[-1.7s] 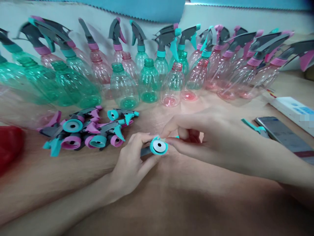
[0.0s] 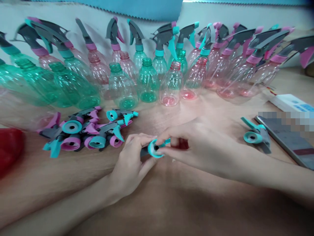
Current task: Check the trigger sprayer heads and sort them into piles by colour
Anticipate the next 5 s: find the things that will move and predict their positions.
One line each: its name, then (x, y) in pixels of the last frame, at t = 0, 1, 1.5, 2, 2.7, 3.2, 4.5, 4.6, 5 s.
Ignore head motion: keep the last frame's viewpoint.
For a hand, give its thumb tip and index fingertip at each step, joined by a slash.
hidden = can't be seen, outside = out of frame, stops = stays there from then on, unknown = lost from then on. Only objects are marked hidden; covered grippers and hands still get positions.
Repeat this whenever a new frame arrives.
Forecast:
teal and grey trigger sprayer head: (153, 149) (155, 152) (136, 138) (88, 122) (96, 112) stops
teal and grey trigger sprayer head: (257, 136) (257, 136) (257, 136) (257, 136) (266, 133) (274, 130) (160, 155) (162, 156) (161, 150)
white ring gasket: hidden hidden hidden hidden hidden (250, 130) (167, 161) (167, 160) (166, 157)
left hand: (156, 152)/(156, 145) (155, 152)/(157, 150) (135, 149)/(140, 129) (102, 140)/(104, 122) (239, 165)/(260, 161) (265, 151)/(272, 127) (165, 166)/(168, 155) (166, 167)/(169, 157) (163, 162)/(167, 153)
right hand: (163, 149)/(159, 150) (161, 157)/(161, 156) (182, 164)/(163, 161) (183, 153)/(173, 137) (254, 126)/(245, 119) (253, 137)/(251, 131) (178, 159)/(181, 159) (178, 160)/(180, 163) (176, 160)/(179, 164)

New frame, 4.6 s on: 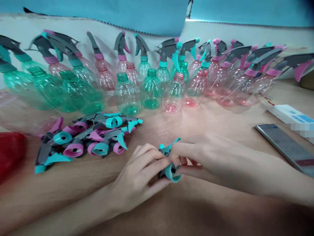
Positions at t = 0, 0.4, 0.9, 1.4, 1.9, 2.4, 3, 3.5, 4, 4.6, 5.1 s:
teal and grey trigger sprayer head: (169, 165) (170, 158) (174, 154) (183, 157) (178, 155) (177, 156) (180, 155) (185, 154) (188, 157) (175, 159) (175, 162)
white ring gasket: (172, 169) (171, 166) (169, 162) hidden hidden hidden (170, 161) (172, 164) (174, 166) (167, 165) (168, 166)
left hand: (171, 176)/(174, 165) (168, 170)/(172, 161) (167, 165)/(172, 155) (168, 166)/(169, 164) (165, 160)/(167, 158) (166, 160)/(165, 161) (168, 163)/(169, 156) (167, 163)/(169, 162) (170, 166)/(173, 161) (168, 166)/(178, 152) (168, 168)/(175, 159)
right hand: (183, 168)/(186, 172) (181, 169)/(185, 173) (180, 162)/(183, 169) (186, 172)/(190, 176) (185, 169)/(180, 174) (178, 167)/(175, 167) (178, 166)/(180, 165) (179, 173)/(176, 167) (191, 172)/(191, 170) (186, 167)/(180, 179) (178, 165)/(171, 173)

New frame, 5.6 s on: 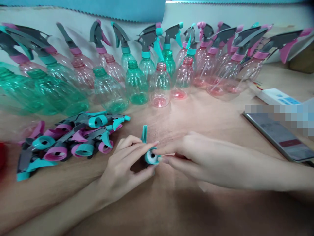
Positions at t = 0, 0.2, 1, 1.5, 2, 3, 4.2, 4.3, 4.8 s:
teal and grey trigger sprayer head: (149, 153) (149, 153) (153, 154) (153, 154) (152, 156) (155, 157) (148, 152) stops
white ring gasket: (152, 157) (151, 155) (155, 157) (155, 158) (153, 159) hidden (154, 150) (151, 150) (149, 155)
left hand: (154, 160)/(159, 145) (152, 160)/(157, 144) (155, 162)/(159, 149) (154, 161)/(159, 149) (152, 159)/(156, 153) (156, 164)/(159, 157) (153, 160)/(155, 148) stops
right hand: (169, 162)/(169, 179) (166, 157)/(158, 170) (169, 156)/(161, 162) (165, 155)/(166, 161) (161, 158)/(162, 163) (163, 157)/(164, 162) (163, 152)/(163, 156) (161, 153)/(162, 157) (156, 166)/(151, 165)

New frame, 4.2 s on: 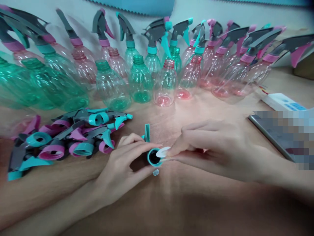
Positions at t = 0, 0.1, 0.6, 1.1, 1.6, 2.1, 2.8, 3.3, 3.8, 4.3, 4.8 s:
white ring gasket: (163, 153) (159, 153) (154, 157) (155, 157) (155, 159) (154, 157) (156, 160) (156, 159) (155, 159) (155, 158) (157, 162)
right hand: (174, 157)/(172, 160) (170, 157)/(170, 161) (163, 170)/(157, 168) (165, 156)/(160, 155) (168, 161)/(158, 162) (167, 164)/(158, 169) (169, 165)/(165, 173) (167, 164)/(160, 167) (161, 163)/(163, 161) (164, 161)/(171, 165) (164, 168)/(168, 177)

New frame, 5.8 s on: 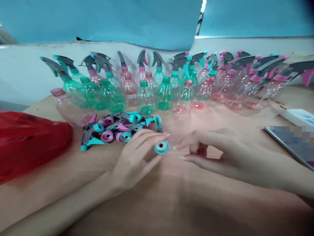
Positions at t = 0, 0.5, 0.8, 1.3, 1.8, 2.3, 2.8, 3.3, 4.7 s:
teal and grey trigger sprayer head: (159, 141) (119, 123) stops
teal and grey trigger sprayer head: (141, 120) (141, 120) (143, 121) (146, 121) (161, 123) (167, 169) (173, 160) (172, 162) (168, 154)
white ring gasket: hidden hidden hidden hidden (159, 113) (163, 172) (173, 163) (176, 162) (172, 155)
left hand: (161, 150)/(169, 139) (122, 128)/(113, 121) (120, 132)/(112, 126) (117, 130)/(112, 122) (119, 135)/(114, 126) (165, 178)/(170, 162) (178, 168)/(183, 153) (176, 168)/(182, 156) (175, 156)/(172, 153)
right hand: (189, 161)/(181, 157) (154, 134)/(148, 130) (155, 128)/(143, 120) (151, 129)/(148, 123) (171, 131)/(170, 129) (194, 170)/(185, 173) (192, 150)/(187, 150) (189, 145)/(179, 145) (178, 165)/(178, 161)

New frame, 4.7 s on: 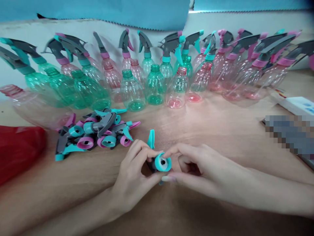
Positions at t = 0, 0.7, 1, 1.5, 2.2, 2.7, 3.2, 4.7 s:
teal and grey trigger sprayer head: (159, 161) (160, 161) (157, 161) (157, 161) (162, 158) (168, 168) (171, 178) (170, 152)
white ring gasket: (163, 163) (163, 162) (162, 164) (161, 162) (166, 165) hidden hidden (173, 156)
left hand: (166, 163)/(162, 160) (164, 163)/(162, 162) (163, 163)/(160, 161) (162, 163)/(156, 164) (169, 166)/(165, 161) (171, 176)/(157, 184) (176, 189)/(169, 186) (170, 152)/(167, 158)
right hand: (169, 179)/(170, 170) (174, 177)/(174, 167) (174, 218)/(164, 181) (166, 188)/(160, 164) (175, 169)/(175, 170) (181, 186)/(183, 185) (187, 191)/(186, 191) (183, 158)/(185, 164)

